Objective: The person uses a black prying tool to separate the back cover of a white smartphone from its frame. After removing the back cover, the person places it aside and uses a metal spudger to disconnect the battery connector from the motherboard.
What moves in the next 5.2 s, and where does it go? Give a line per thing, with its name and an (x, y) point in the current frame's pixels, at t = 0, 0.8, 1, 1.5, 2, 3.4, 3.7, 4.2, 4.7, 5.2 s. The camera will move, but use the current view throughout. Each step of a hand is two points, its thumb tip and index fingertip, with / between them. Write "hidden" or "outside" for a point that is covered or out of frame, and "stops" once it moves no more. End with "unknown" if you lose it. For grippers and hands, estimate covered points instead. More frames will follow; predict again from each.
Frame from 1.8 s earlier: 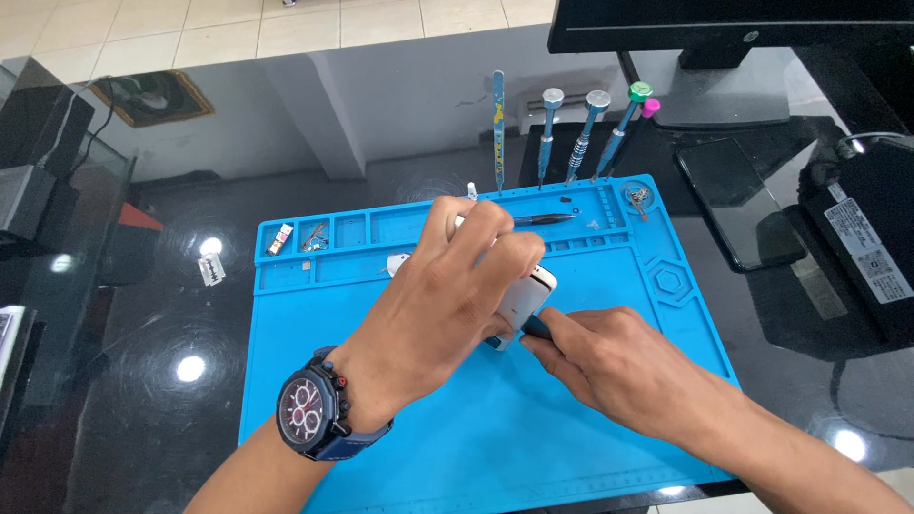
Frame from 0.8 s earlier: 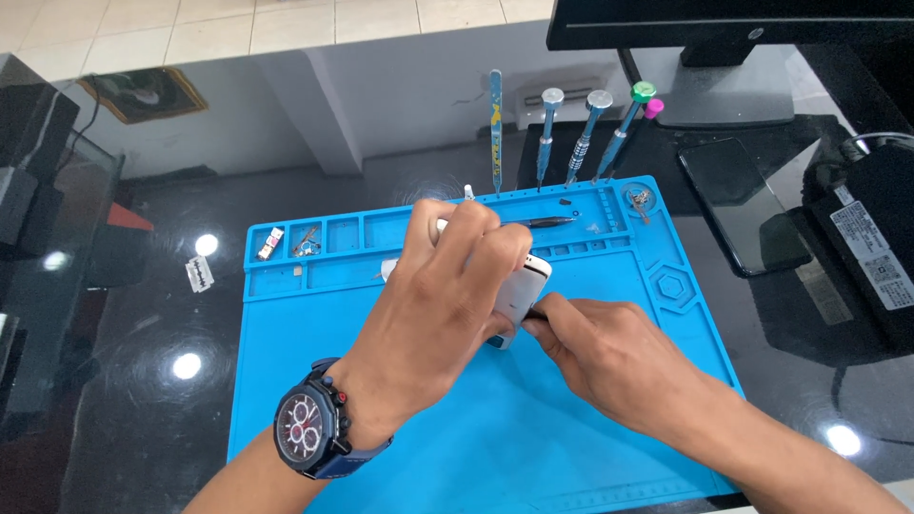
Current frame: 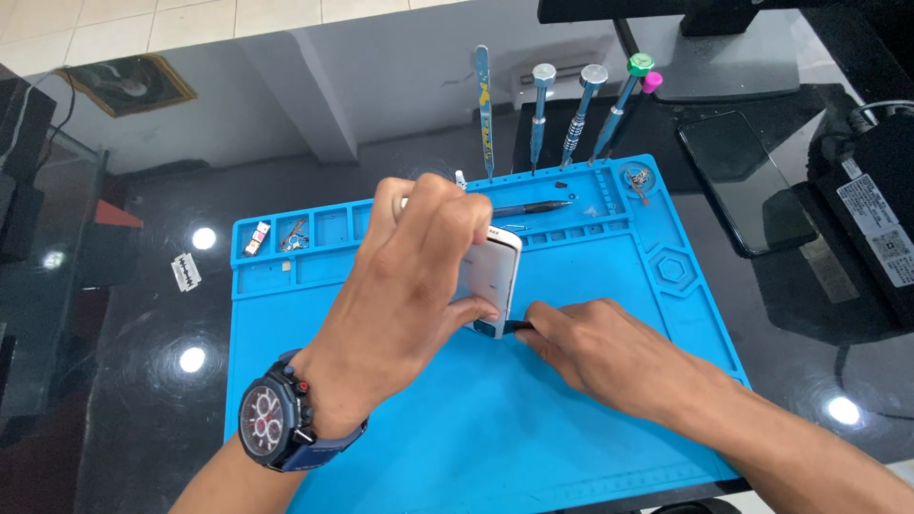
white smartphone: (483, 274) (461, 265) (428, 285) (414, 310) (412, 341) (414, 301) (430, 299) (452, 306) (437, 308) (451, 325)
black prying tool: (520, 327) (515, 322) (550, 342) (521, 352) (491, 365) (543, 290) (565, 304) (538, 302) (575, 292) (583, 323)
left hand: (497, 316)/(485, 236) (513, 261)/(444, 208) (428, 253)/(336, 220) (409, 291)/(314, 277) (446, 355)/(336, 339) (375, 262)/(346, 254) (372, 267)/(361, 261) (446, 299)/(430, 272) (444, 310)/(427, 278) (463, 336)/(447, 301)
right hand: (524, 349)/(542, 341) (513, 343)/(537, 341) (532, 349)/(542, 336) (514, 367)/(527, 360) (482, 377)/(492, 368) (531, 302)/(555, 302) (548, 328)/(570, 320) (538, 325)/(553, 314) (558, 311)/(567, 301) (561, 335)/(553, 315)

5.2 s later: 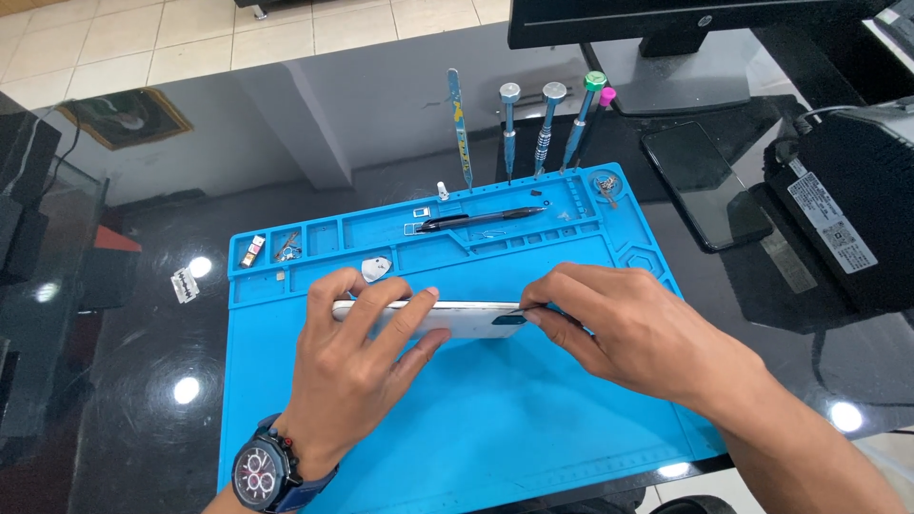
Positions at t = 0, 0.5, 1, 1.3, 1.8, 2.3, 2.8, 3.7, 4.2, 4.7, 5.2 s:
white smartphone: (434, 318) (433, 330) (422, 323) (380, 315) (411, 317) (448, 316) (439, 310) (441, 308) (447, 290) stops
black prying tool: (554, 311) (501, 322) (520, 316) (507, 316) (522, 315) (512, 314) (513, 319) (542, 336) (564, 309) (572, 310) (574, 329)
left hand: (446, 329)/(429, 295) (455, 333)/(444, 314) (431, 343)/(414, 305) (381, 329)/(360, 282) (420, 334)/(396, 288) (468, 346)/(456, 300) (539, 367)/(489, 312) (534, 341)/(505, 319) (539, 340)/(510, 300) (538, 341)/(511, 297) (538, 346)/(510, 305)
right hand: (534, 323)/(528, 305) (506, 338)/(495, 318) (535, 327)/(540, 319) (535, 315)/(530, 316) (553, 312)/(551, 318) (523, 336)/(550, 324) (529, 340)/(574, 344) (550, 368)/(590, 370) (556, 336)/(600, 334) (554, 328)/(589, 328) (554, 347)/(594, 347)

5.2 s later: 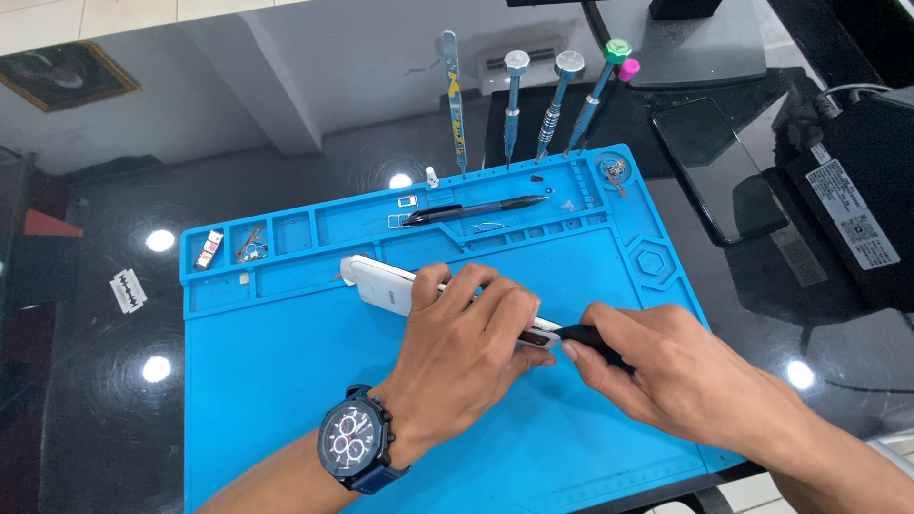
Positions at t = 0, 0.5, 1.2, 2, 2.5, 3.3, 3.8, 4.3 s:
white smartphone: (448, 304) (450, 306) (449, 305) (451, 311) (452, 314) (453, 305) (434, 347) (417, 355)
black prying tool: (593, 341) (592, 349) (576, 361) (563, 359) (548, 361) (563, 359) (579, 368) (568, 359)
left hand: (553, 359)/(524, 319) (553, 356)/(523, 324) (553, 355)/(520, 326) (552, 363)/(523, 333) (553, 357)/(522, 332) (517, 358)/(551, 315) (533, 392)/(491, 297) (524, 386)/(454, 318)
right hand: (571, 361)/(616, 362) (572, 364)/(615, 366) (560, 378)/(582, 386) (570, 374)/(599, 387) (557, 377)/(567, 377) (563, 362)/(578, 380) (547, 380)/(566, 370) (537, 366)/(549, 355)

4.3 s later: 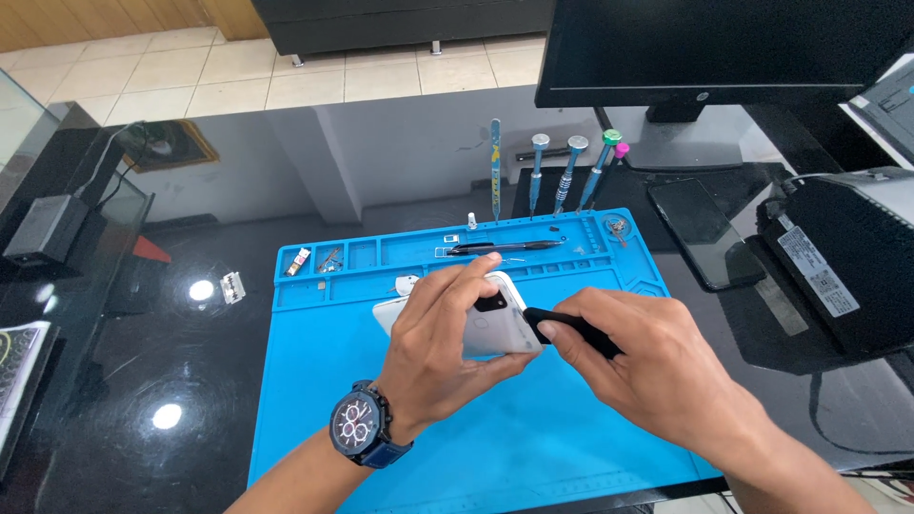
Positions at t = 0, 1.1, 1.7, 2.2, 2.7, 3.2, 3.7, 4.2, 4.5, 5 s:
white smartphone: (464, 317) (463, 330) (468, 334) (483, 350) (478, 343) (479, 343) (483, 346) (482, 337) (476, 329) (466, 325)
black prying tool: (571, 330) (582, 347) (575, 360) (545, 343) (543, 346) (560, 356) (551, 357) (586, 357) (576, 357) (567, 354)
left hand: (538, 351)/(492, 288) (525, 373)/(531, 309) (533, 365)/(495, 309) (554, 363)/(507, 335) (552, 351)/(519, 328) (556, 364)/(503, 329) (560, 366)/(512, 337) (553, 351)/(505, 330) (550, 346)/(514, 331) (527, 332)/(498, 327)
right hand: (549, 333)/(557, 329) (555, 353)/(565, 357) (558, 366)/(563, 353) (544, 344)/(556, 343) (541, 362)/(580, 369) (550, 368)/(573, 367) (552, 377)/(574, 377) (563, 371)/(572, 353) (542, 367)/(556, 348) (530, 360)/(555, 350)

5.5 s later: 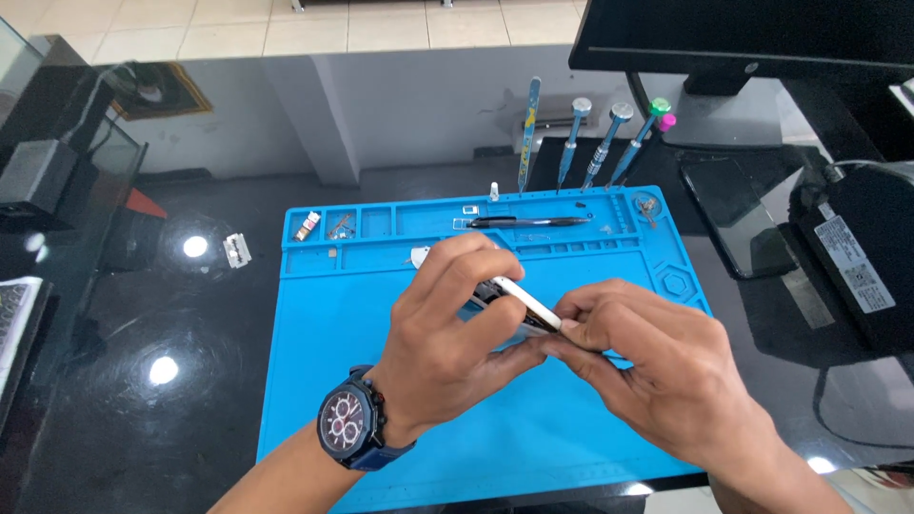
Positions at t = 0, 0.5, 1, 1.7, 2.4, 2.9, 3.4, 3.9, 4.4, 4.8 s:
white smartphone: (493, 307) (493, 296) (509, 305) (517, 304) (520, 310) (504, 310) (514, 308) (514, 309) (494, 299) (498, 301)
black prying tool: (593, 347) (581, 334) (602, 323) (597, 331) (592, 338) (587, 347) (568, 345) (581, 353) (586, 350) (595, 355)
left hand: (568, 339)/(509, 321) (528, 306)/(495, 308) (574, 322)/(516, 302) (574, 328)/(526, 299) (541, 297)/(519, 317) (531, 298)/(510, 325) (533, 299)/(514, 327) (526, 310)/(517, 327) (537, 322)/(504, 316) (548, 352)/(515, 318)
right hand: (547, 354)/(588, 348) (538, 335)/(556, 327) (563, 332)/(575, 314) (555, 337)/(560, 324) (556, 343)/(569, 335) (553, 344)/(564, 339) (542, 351)/(558, 346) (551, 362)/(568, 356) (555, 346)/(564, 339) (568, 337)/(575, 333)

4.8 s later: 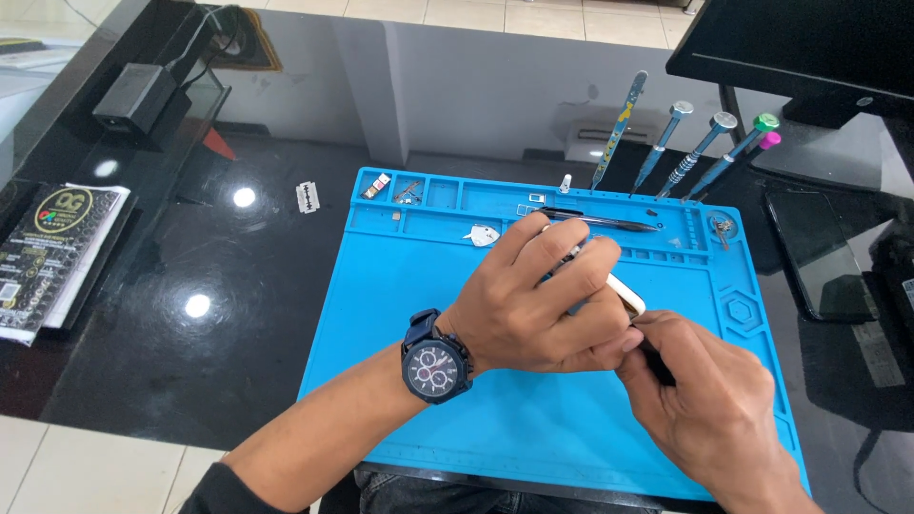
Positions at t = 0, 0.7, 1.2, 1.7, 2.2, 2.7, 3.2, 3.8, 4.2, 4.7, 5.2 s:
white smartphone: (586, 283) (591, 294) (584, 287) (589, 285) (590, 289) (600, 292) (605, 288) (605, 291) (603, 300) (588, 299) (593, 304)
black prying tool: (656, 363) (657, 377) (646, 364) (648, 373) (635, 364) (616, 349) (604, 354) (595, 349) (585, 367) (610, 372) (572, 362)
left hand: (634, 341)/(597, 304) (636, 341)/(608, 320) (616, 316)/(598, 311) (620, 309)/(605, 305) (605, 314)/(592, 310) (611, 319)/(593, 305) (615, 322)/(586, 306) (609, 323)/(580, 312) (606, 329)/(569, 314) (599, 334)/(557, 316) (600, 336)/(565, 317)
right hand: (630, 340)/(637, 338) (623, 359)/(659, 387) (622, 342)/(639, 362) (610, 350)/(653, 380) (610, 357)/(618, 356) (600, 359)/(645, 383) (587, 369)/(601, 358) (585, 360)/(621, 375) (582, 386)/(612, 395) (602, 391)/(601, 375) (567, 372)/(596, 390)

